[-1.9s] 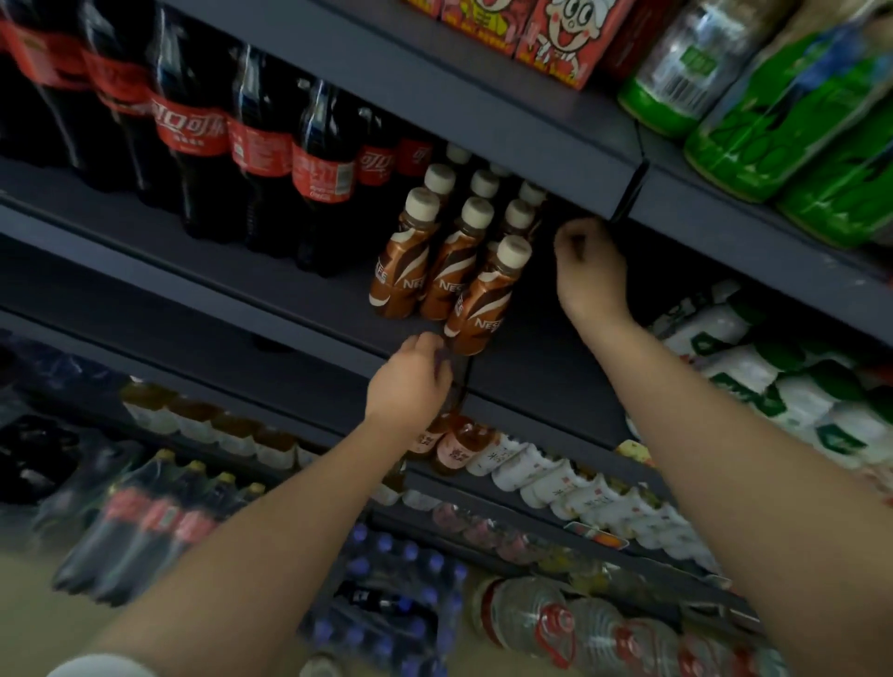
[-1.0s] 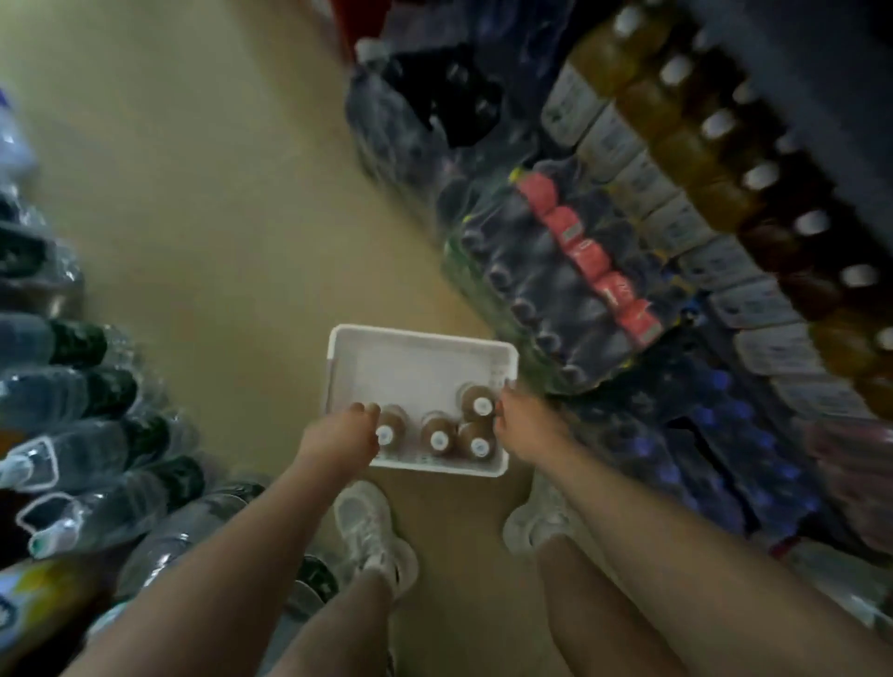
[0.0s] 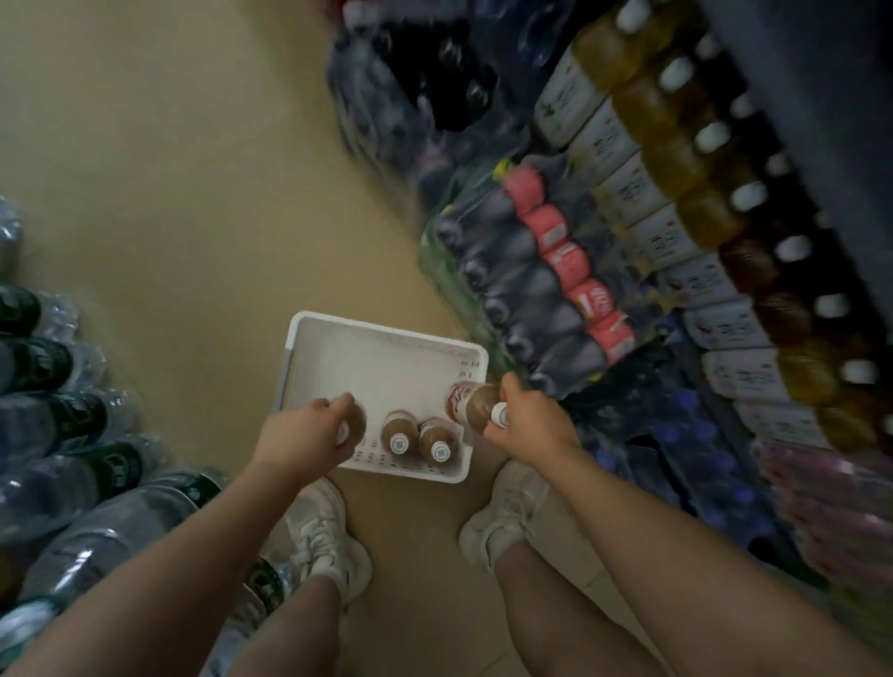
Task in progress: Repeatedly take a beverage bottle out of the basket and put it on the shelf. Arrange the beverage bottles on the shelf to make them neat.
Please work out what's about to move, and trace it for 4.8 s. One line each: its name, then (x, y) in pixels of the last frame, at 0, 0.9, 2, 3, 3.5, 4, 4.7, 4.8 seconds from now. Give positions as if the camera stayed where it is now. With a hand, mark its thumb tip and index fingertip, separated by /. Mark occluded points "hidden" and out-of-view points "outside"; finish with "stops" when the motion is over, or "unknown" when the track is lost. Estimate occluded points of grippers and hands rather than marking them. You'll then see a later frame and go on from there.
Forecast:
white-label milk coffee bottle: (438, 441) (438, 441) (438, 441) (438, 441) (438, 441) (438, 441) (445, 438) (466, 443)

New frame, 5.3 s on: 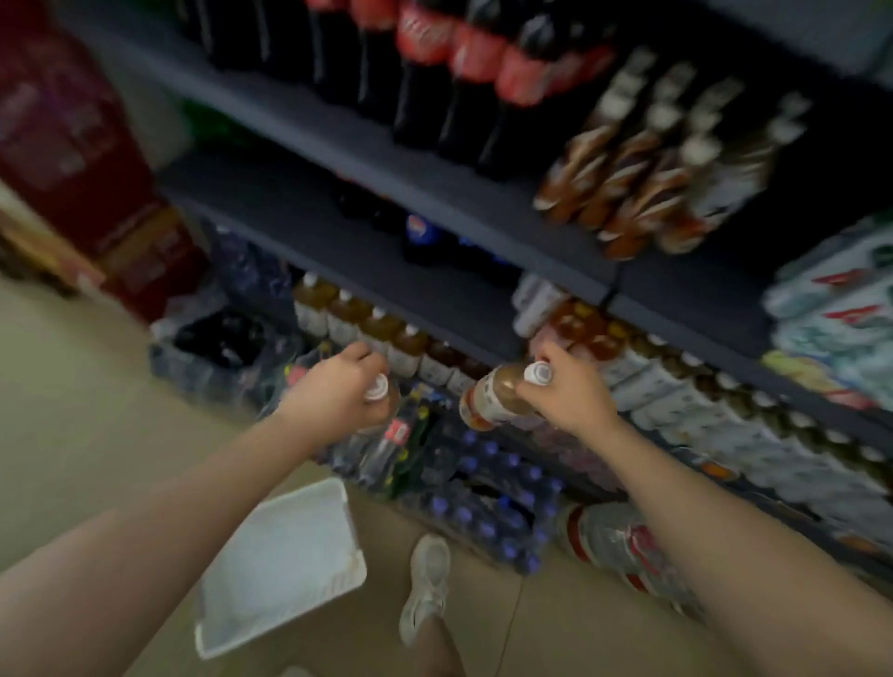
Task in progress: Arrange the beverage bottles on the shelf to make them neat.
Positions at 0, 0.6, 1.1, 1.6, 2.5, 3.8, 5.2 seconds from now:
white-label milk coffee bottle: (381, 396) (716, 275) (716, 239) (708, 238) (758, 245) stops
white-label milk coffee bottle: (500, 395) (796, 245) (795, 227) (800, 200) (871, 144) hidden hidden
brown Nescafe bottle: (580, 165) (580, 165) (580, 165) (580, 165) (580, 165) (585, 150) (569, 147)
brown Nescafe bottle: (674, 91) (674, 91) (674, 91) (674, 91) (674, 91) hidden (661, 103)
left hand: (395, 401)/(374, 392) (783, 218)/(773, 200) (775, 225)/(738, 179) (692, 285)/(680, 237) (624, 234)/(627, 206) (583, 190)/(564, 128) (613, 209)/(606, 158)
right hand: (515, 385)/(542, 377) (833, 193)/(850, 207) (803, 196)/(855, 178) (800, 191)/(823, 172) (777, 161)/(803, 132) (620, 85)/(614, 73) (655, 69)/(666, 78)

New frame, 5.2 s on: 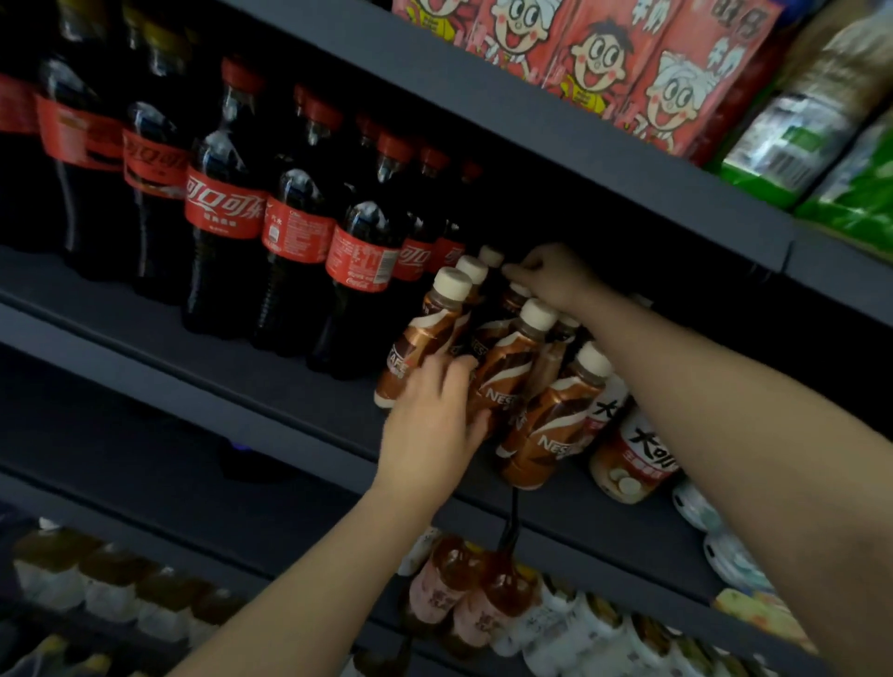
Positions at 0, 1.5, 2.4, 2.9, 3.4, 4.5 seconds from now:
brown Nescafe bottle: (505, 366) (476, 368) (523, 352) stops
brown Nescafe bottle: (555, 419) (555, 419) (567, 416) (530, 408) stops
brown Nescafe bottle: (561, 335) (561, 335) (565, 325) (581, 339) (572, 339) (566, 318)
left hand: (485, 415)/(467, 354) (474, 445)/(430, 372) (583, 482)/(529, 398) (537, 475)/(475, 394) (554, 457)/(478, 375) (542, 459)/(494, 390)
right hand: (501, 266)/(513, 275) (515, 269)/(516, 260) (552, 319)/(550, 295) (573, 305)/(569, 305) (557, 294)/(550, 284) (544, 320)/(551, 302)

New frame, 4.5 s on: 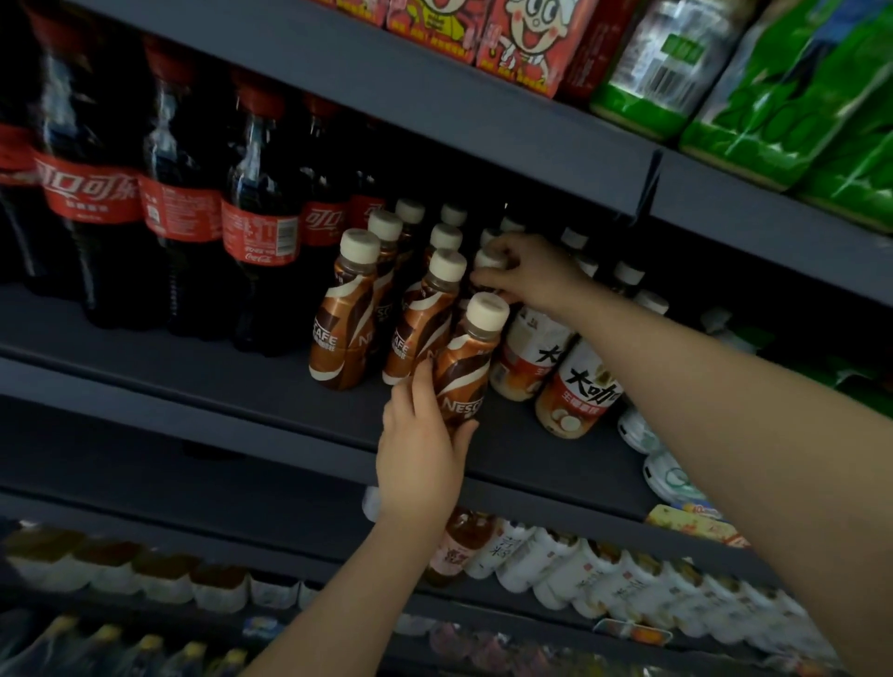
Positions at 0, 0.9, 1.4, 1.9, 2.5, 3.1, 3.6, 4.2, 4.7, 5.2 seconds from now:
brown Nescafe bottle: (343, 313) (343, 313) (343, 313) (343, 313) (343, 313) (361, 300) (371, 302) (369, 308) (376, 304) (377, 303)
brown Nescafe bottle: (465, 363) (467, 355) (469, 382) (462, 395) stops
brown Nescafe bottle: (488, 269) (495, 299) stops
brown Nescafe bottle: (491, 240) (493, 250) (496, 266) stops
left hand: (474, 412)/(422, 352) (488, 403)/(437, 341) (488, 412)/(438, 351) (418, 359)/(402, 286) (412, 343)/(403, 287) (388, 343)/(340, 274) (397, 345)/(349, 282) (372, 382)/(336, 312) (382, 374)/(354, 291) (384, 357)/(336, 277)
right hand: (470, 273)/(479, 251) (490, 251)/(480, 235) (504, 208)/(497, 219) (501, 232)/(507, 225) (489, 205)/(485, 195) (402, 218)/(398, 202) (413, 202)/(410, 174) (509, 292)/(501, 275) (512, 213)/(506, 204) (445, 217)/(441, 218)

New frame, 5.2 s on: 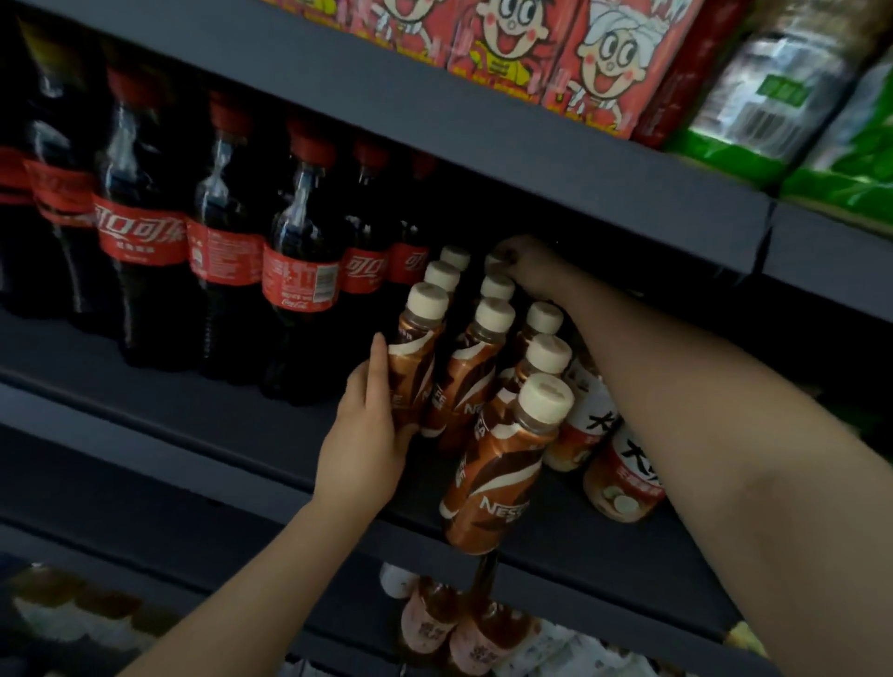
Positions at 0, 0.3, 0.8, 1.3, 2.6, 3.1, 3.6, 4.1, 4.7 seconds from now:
white-label milk coffee bottle: (586, 416) (586, 416) (586, 416) (586, 416) (612, 398) (597, 390) (594, 397) (594, 411) (594, 411)
white-label milk coffee bottle: (630, 305) (630, 305) (630, 305) (630, 305) (626, 303) (623, 297) (616, 300) (613, 312) (613, 312)
white-label milk coffee bottle: (629, 472) (629, 472) (629, 472) (629, 472) (629, 472) (629, 472) (629, 472) (697, 469) (680, 441)
white-label milk coffee bottle: (676, 360) (676, 360) (676, 360) (676, 360) (676, 360) (676, 360) (676, 360) (665, 367) (656, 353)
brown Nescafe bottle: (412, 356) (407, 357) (395, 369) stops
brown Nescafe bottle: (502, 468) (502, 468) (503, 464) (527, 474) (516, 469) stops
left hand: (415, 415)/(371, 327) (413, 414)/(367, 328) (495, 529)/(458, 449) (521, 541)/(472, 470) (601, 491)/(581, 413) (593, 438)/(540, 395) (592, 449)/(537, 405) (647, 503)/(595, 455) (650, 489)/(598, 467)
right hand: (487, 269)/(482, 270) (506, 276)/(505, 279) (581, 296)/(554, 306) (521, 423)/(550, 378) (650, 305)/(628, 289) (616, 301)/(614, 283) (615, 302)/(599, 285) (669, 335)/(666, 326) (669, 336)/(661, 315)

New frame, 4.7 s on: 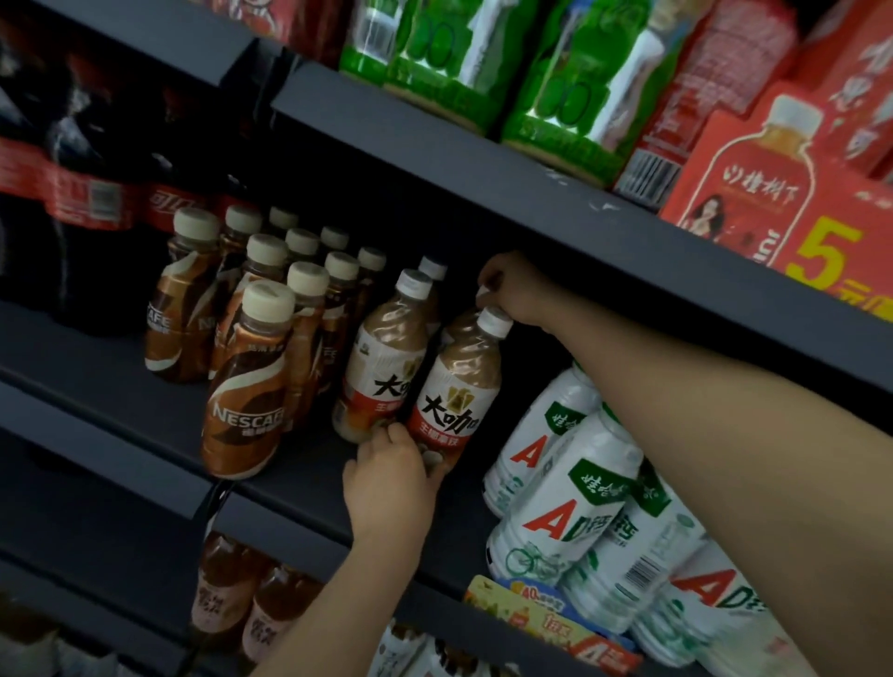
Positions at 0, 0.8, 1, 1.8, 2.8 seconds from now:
white-label milk coffee bottle: (382, 363) (387, 352) (387, 352) (382, 314) (382, 314)
white-label milk coffee bottle: (455, 394) (451, 390) (450, 390) (464, 372) (464, 372)
brown Nescafe bottle: (247, 384) (247, 384) (247, 384) (251, 384) (140, 324)
left hand: (444, 453)/(399, 429) (401, 448)/(355, 383) (392, 449)/(352, 383) (247, 454)/(190, 401) (123, 376)/(91, 321)
right hand: (476, 303)/(479, 288) (489, 337)/(486, 318) (487, 336)/(483, 315) (240, 307)/(253, 272) (135, 258)/(173, 209)

